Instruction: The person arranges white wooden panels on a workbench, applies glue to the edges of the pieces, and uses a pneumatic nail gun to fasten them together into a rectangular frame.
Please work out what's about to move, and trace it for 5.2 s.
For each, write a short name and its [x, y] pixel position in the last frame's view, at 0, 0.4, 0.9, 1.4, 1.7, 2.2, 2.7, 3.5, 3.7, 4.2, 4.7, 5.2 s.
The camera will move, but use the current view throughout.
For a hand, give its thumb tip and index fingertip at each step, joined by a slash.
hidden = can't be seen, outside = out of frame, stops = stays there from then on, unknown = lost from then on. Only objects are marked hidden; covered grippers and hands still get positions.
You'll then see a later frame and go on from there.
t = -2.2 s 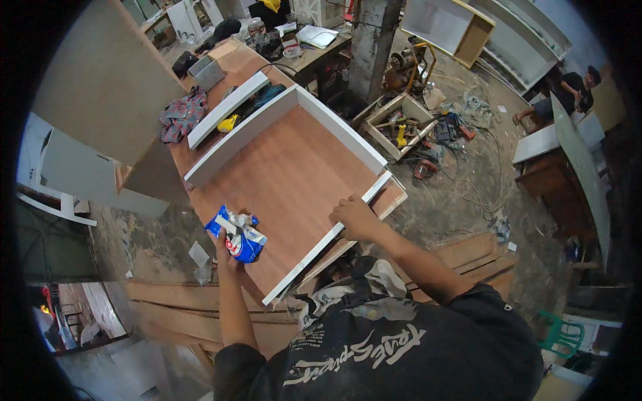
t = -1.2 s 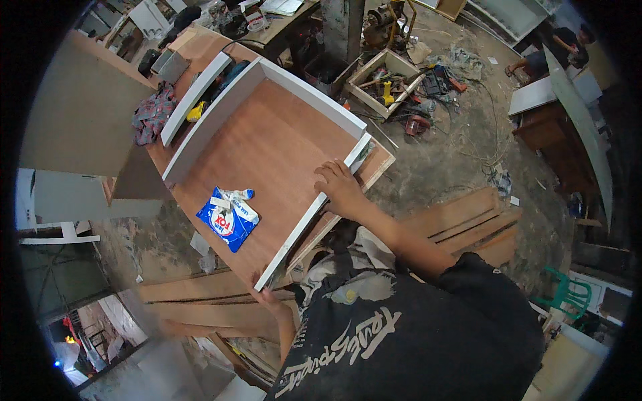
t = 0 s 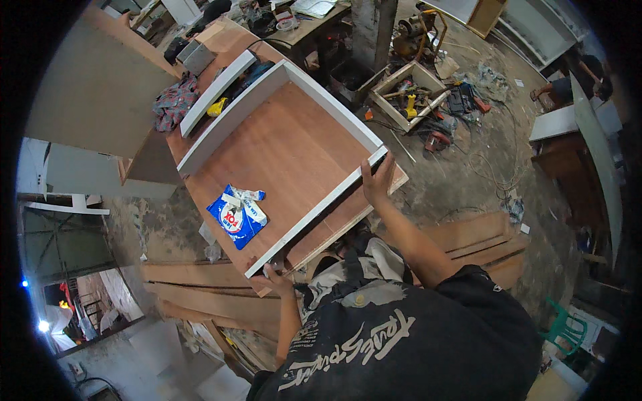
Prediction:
long white wooden panel: [319, 209] [320, 208] [320, 209] [319, 208] [320, 210] [326, 217] [332, 220] [326, 223] [326, 219] [335, 214] [328, 198] [310, 212]
shorter white wooden panel: [335, 107] [335, 107] [335, 107] [335, 107] [335, 107] [335, 107] [335, 107] [328, 101] [332, 98] [346, 114] [339, 116] [284, 165]
left hand: [268, 264]/[252, 264] [268, 262]/[248, 264] [273, 264]/[256, 259] [268, 258]/[250, 255] [267, 257]/[249, 254] [267, 277]/[256, 265] [291, 272]/[261, 271] [299, 271]/[267, 268] [293, 272]/[265, 266] [298, 269]/[271, 244] [281, 254]/[272, 240] [265, 253]/[249, 227]
right hand: [362, 161]/[386, 146] [364, 159]/[386, 146] [365, 159]/[387, 147] [369, 158]/[391, 147] [372, 157]/[393, 145] [383, 170]/[400, 157] [381, 183]/[410, 164] [368, 136]/[372, 125] [371, 134]/[377, 122] [388, 154]/[392, 145] [386, 172]/[390, 167] [365, 213]/[367, 200]

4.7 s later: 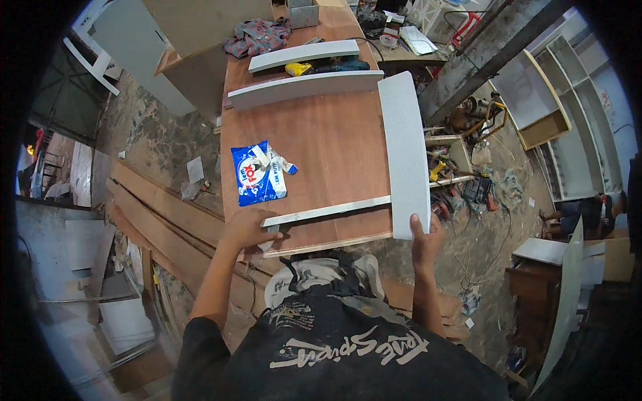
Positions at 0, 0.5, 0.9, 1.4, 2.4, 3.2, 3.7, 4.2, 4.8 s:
long white wooden panel: [346, 209] [323, 212] stops
shorter white wooden panel: [406, 150] [342, 161] [209, 268] [202, 327] [225, 202] [235, 200] stops
small flat glue spreader: [261, 155] [261, 155] [261, 155] [265, 155] [283, 151] [275, 154] [276, 155] [278, 154] [281, 155]
left hand: [278, 234]/[276, 217] [281, 227]/[272, 194] [184, 270]/[194, 246] [175, 336]/[172, 305] [219, 185]/[243, 181] [228, 183]/[241, 181] stops
right hand: [414, 216]/[416, 213] [385, 240]/[389, 230] [287, 266]/[277, 240] [267, 167]/[277, 157] [289, 147]/[292, 149] [283, 154]/[282, 151] [283, 154]/[281, 151] stops

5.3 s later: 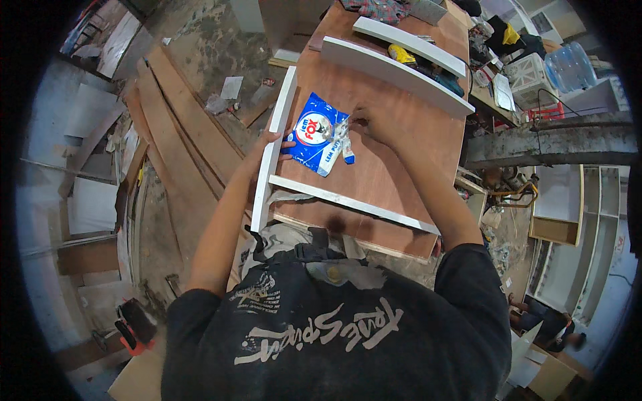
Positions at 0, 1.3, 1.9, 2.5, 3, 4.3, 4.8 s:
shorter white wooden panel: [273, 147] [231, 146] [276, 160] [293, 167] [307, 218] [314, 261] [306, 262]
small flat glue spreader: [343, 125] [325, 127] [391, 123] [434, 141] [404, 186] [394, 264] [385, 251]
left hand: [278, 133]/[285, 126] [213, 128]/[251, 115] [262, 181]/[297, 141] [253, 248]/[303, 173] [258, 285]/[300, 214] [271, 321]/[310, 233] [259, 325]/[302, 239]
right hand: [356, 128]/[350, 120] [335, 138]/[337, 124] [404, 143]/[403, 130] [449, 154]/[446, 138] [411, 199]/[422, 189] [400, 278]/[406, 282] [391, 265]/[397, 271]

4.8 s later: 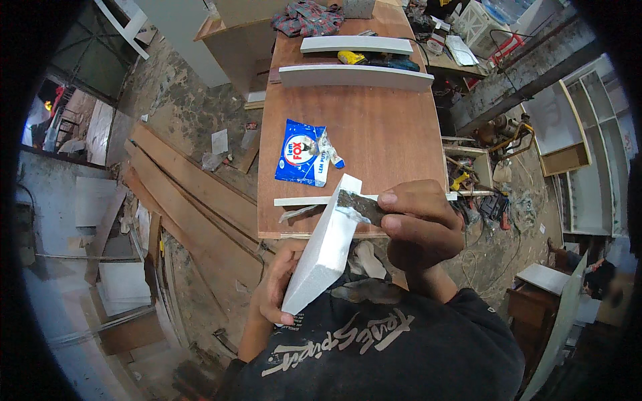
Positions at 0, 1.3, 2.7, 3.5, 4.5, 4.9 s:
shorter white wooden panel: [321, 256] [339, 247] [320, 227] [327, 235] [334, 240] [337, 241]
small flat glue spreader: [364, 208] [385, 183] [376, 194] [414, 163] [393, 221] [411, 163]
left hand: [293, 323]/[314, 240] [312, 315]/[317, 238] [301, 295]/[303, 219] [306, 308]/[311, 226] [308, 311]/[320, 230] [308, 312]/[320, 233]
right hand: [377, 220]/[378, 220] [396, 195]/[394, 177] [393, 209]/[390, 192] [435, 171]/[424, 160] [406, 229]/[410, 218] [425, 172]/[422, 165]

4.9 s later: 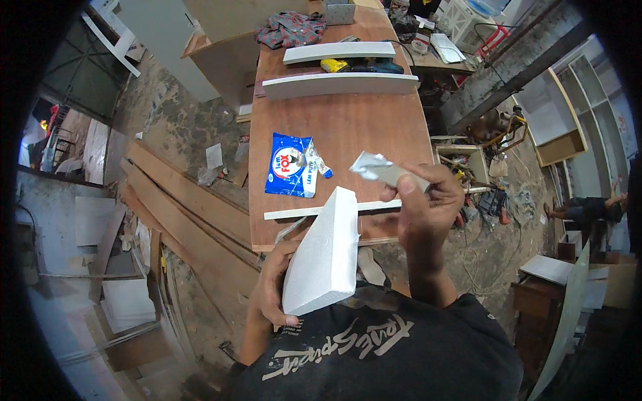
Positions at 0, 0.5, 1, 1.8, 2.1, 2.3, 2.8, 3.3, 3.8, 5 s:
shorter white wooden panel: [322, 254] [322, 255] [325, 253] [261, 254] [260, 255] [267, 250] [296, 229] [263, 245] [311, 248] [207, 215]
small flat glue spreader: [385, 172] [369, 183] [372, 188] [366, 178] [349, 177] [336, 181] [334, 216] [368, 158] [351, 158] [365, 163]
left hand: [298, 324]/[305, 246] [297, 320]/[302, 244] [301, 314]/[301, 238] [262, 305]/[299, 242] [260, 324]/[299, 238] [265, 320]/[303, 230] [294, 301]/[298, 220] [270, 300]/[304, 235] [290, 314]/[298, 230] [171, 205]/[192, 173]
right hand: [400, 180]/[397, 174] [385, 193]/[382, 181] [387, 202]/[384, 189] [379, 194]/[371, 187] [364, 203]/[368, 194] [338, 208]/[347, 204] [325, 259]/[344, 241] [373, 178]/[383, 168] [383, 164]/[379, 150] [371, 175]/[364, 164]

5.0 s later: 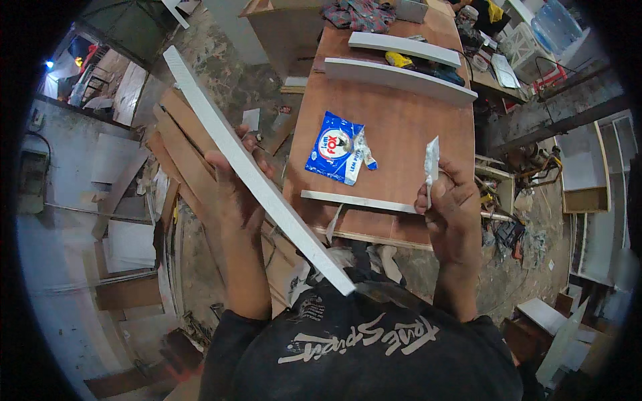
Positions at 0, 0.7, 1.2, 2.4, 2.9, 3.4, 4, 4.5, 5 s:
shorter white wooden panel: [251, 178] [257, 180] [256, 180] [249, 177] [237, 186] [260, 181] [222, 169] [190, 220] [224, 277]
small flat glue spreader: [431, 168] [368, 212] [311, 245] [350, 209] [332, 196] [331, 218] [380, 190] [437, 142] [489, 110]
left hand: [216, 160]/[241, 132] [188, 138]/[206, 126] [190, 140]/[209, 129] [192, 147]/[209, 136] [176, 148]/[195, 133] [195, 140]/[214, 130] [189, 161]/[198, 151] [161, 224]/[172, 213] [214, 295]/[198, 285]
right hand: [437, 182]/[429, 168] [361, 224]/[376, 211] [330, 259]/[325, 253] [356, 234]/[358, 218] [354, 211]/[350, 183] [341, 232]/[347, 220] [383, 205]/[384, 192] [441, 160]/[444, 144] [486, 117]/[488, 111]

